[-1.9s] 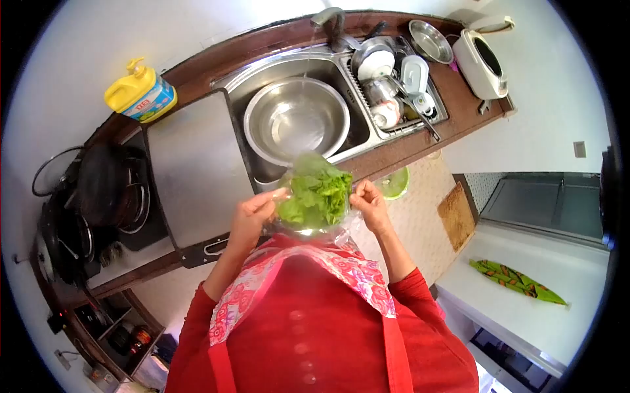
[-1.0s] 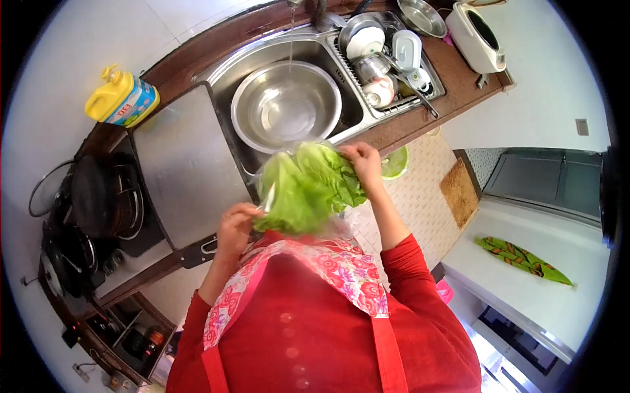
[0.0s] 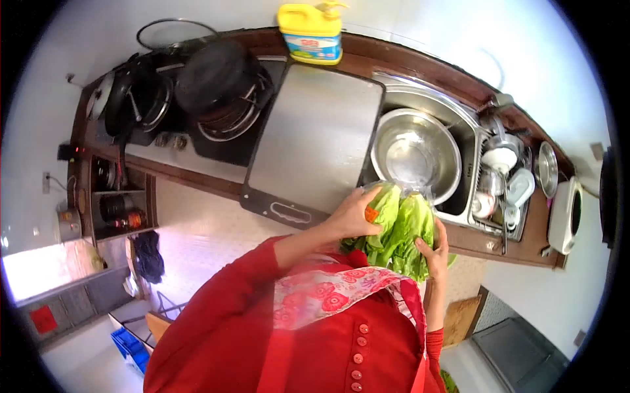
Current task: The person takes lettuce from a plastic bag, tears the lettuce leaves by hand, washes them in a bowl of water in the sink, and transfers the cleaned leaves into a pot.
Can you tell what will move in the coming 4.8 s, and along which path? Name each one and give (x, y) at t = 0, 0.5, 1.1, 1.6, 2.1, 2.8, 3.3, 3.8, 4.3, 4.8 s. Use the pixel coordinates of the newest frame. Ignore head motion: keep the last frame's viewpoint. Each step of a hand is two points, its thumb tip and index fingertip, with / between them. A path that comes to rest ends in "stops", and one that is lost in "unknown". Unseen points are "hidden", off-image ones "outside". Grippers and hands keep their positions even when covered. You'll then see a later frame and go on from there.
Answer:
large green lettuce head: (409, 234) (238, 178) (232, 170) (240, 175) (195, 179) (297, 188) (419, 231) (463, 248) (482, 239) (465, 241)
smaller green lettuce head: (378, 218) (204, 169) (200, 162) stops
clear plastic bag: (396, 221) (224, 173) (217, 168) (223, 165) (247, 159) (219, 173) stops
left hand: (378, 228)/(377, 186) (200, 174)/(200, 139) (230, 160)/(215, 149) (240, 162)/(220, 150) (178, 167)/(176, 146) (288, 140)/(334, 159) (423, 199)/(441, 206) (474, 216)/(476, 227) (488, 220)/(490, 214) (469, 224)/(471, 219)
right hand: (417, 240)/(432, 218) (252, 167)/(256, 165) (245, 176)/(239, 166) (265, 163)/(265, 154) (268, 162)/(266, 152) (340, 199)/(339, 181) (435, 242)/(443, 228) (471, 262)/(474, 255) (465, 270)/(488, 257) (458, 268)/(465, 267)

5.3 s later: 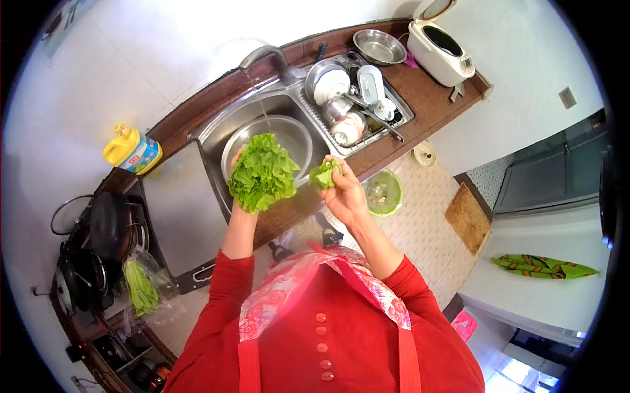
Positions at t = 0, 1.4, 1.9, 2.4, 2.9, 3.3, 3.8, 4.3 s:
large green lettuce head: (262, 174) (270, 190) (281, 184) (272, 156) (272, 150) (266, 155) (258, 160) (247, 165)
left hand: (241, 149)/(261, 139) (232, 175)/(263, 154) (250, 161)/(274, 148) (266, 153)/(269, 143) (241, 152)/(261, 137) (255, 154)/(257, 140) (272, 162)/(266, 142) (267, 157)/(265, 145)
right hand: (335, 166)/(328, 158) (294, 197)/(286, 190) (295, 176)/(289, 177) (307, 184)/(305, 180) (261, 186)/(290, 147) (272, 204)/(274, 201) (267, 160)/(284, 132) (276, 156)/(274, 151)

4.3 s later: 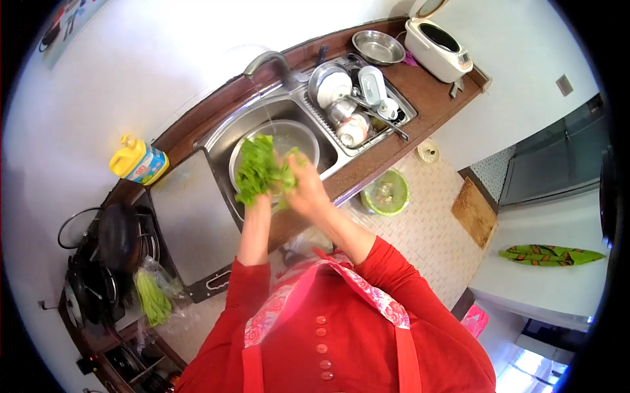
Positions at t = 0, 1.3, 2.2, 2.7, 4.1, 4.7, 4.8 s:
large green lettuce head: (259, 170) (280, 167) (310, 133) (290, 153) (257, 160) (247, 177) (254, 174)
left hand: (278, 161)/(275, 150) (277, 164)/(276, 142) (318, 124)/(316, 117) (266, 136)/(279, 129) (255, 139)/(250, 131) (232, 163)/(245, 154) (235, 160)/(244, 152)
right hand: (288, 160)/(286, 155) (396, 180)/(403, 181) (368, 138)/(360, 135) (294, 133)/(302, 129) (262, 137)/(271, 138) (271, 130)/(273, 127) (260, 135)/(264, 131)

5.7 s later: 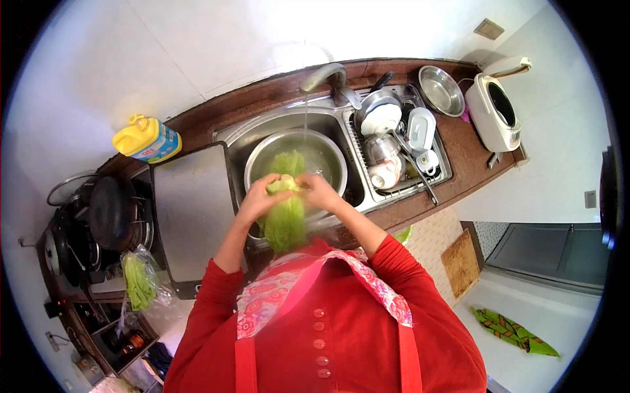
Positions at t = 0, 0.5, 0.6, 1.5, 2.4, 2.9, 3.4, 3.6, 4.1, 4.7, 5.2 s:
large green lettuce head: (285, 213) (278, 216) (286, 216) (286, 214) (275, 207) (273, 212) (259, 202) (269, 207) (277, 207) (254, 198) (279, 197)
left hand: (289, 191)/(285, 181) (270, 187)/(280, 178) (274, 185)/(285, 177) (288, 171)/(288, 167) (290, 174)/(281, 162) (276, 176)/(283, 173) (251, 167)/(257, 166) (268, 171)/(267, 165) (276, 172)/(277, 166) (241, 160)/(255, 158) (272, 165)/(275, 160)
right hand: (294, 189)/(298, 188) (312, 176)/(307, 175) (296, 185)/(292, 179) (286, 189)/(289, 175) (289, 182)/(288, 173) (293, 189)/(288, 182) (288, 178)/(290, 161) (263, 186)/(268, 183) (281, 188)/(277, 183) (290, 188)/(289, 180) (273, 182)/(275, 184)

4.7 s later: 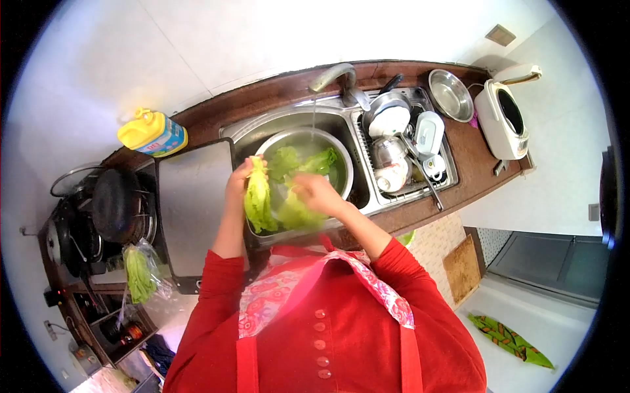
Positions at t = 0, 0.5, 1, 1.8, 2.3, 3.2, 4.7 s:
large green lettuce head: (259, 196) (284, 197) (276, 200) (282, 211) (254, 208) hidden hidden
left hand: (247, 157)/(262, 156) (278, 164)/(281, 159) (281, 165)/(288, 164) (279, 189)/(277, 191) (252, 188)/(256, 195) (336, 254)/(338, 243) (136, 268)/(130, 266)
right hand: (295, 188)/(294, 180) (278, 181)/(280, 183) (295, 180)/(290, 179) (275, 219)/(282, 217) (278, 229)/(278, 216) (401, 258)/(408, 251) (336, 264)/(336, 260)

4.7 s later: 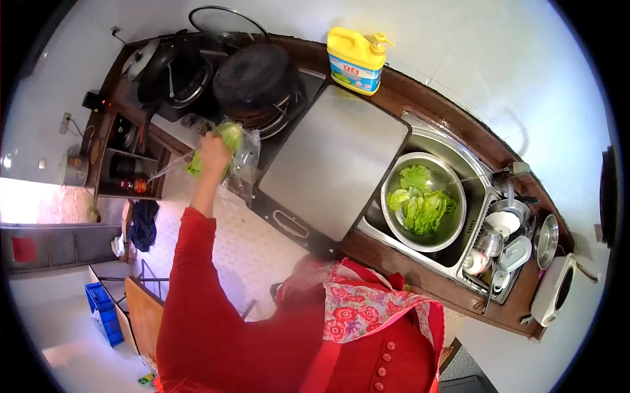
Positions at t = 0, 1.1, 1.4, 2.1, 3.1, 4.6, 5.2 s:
smaller green lettuce head: (217, 149) (347, 264) (403, 344) (438, 359) (413, 321) (460, 374) (467, 369)
clear plastic bag: (234, 162) (359, 287) (393, 339) (407, 359) (409, 279) hidden hidden
left hand: (225, 147)/(220, 140) (341, 277)/(383, 274) (402, 348)/(430, 338) (444, 361)/(453, 348) (419, 321)/(415, 309) (479, 370)/(484, 360) (480, 366)/(492, 353)
right hand: (404, 294)/(405, 291) (382, 294)/(386, 276) (422, 351)/(426, 344) (425, 361)/(430, 351) (411, 283)/(418, 283) (472, 383)/(472, 372) (465, 378)/(468, 379)

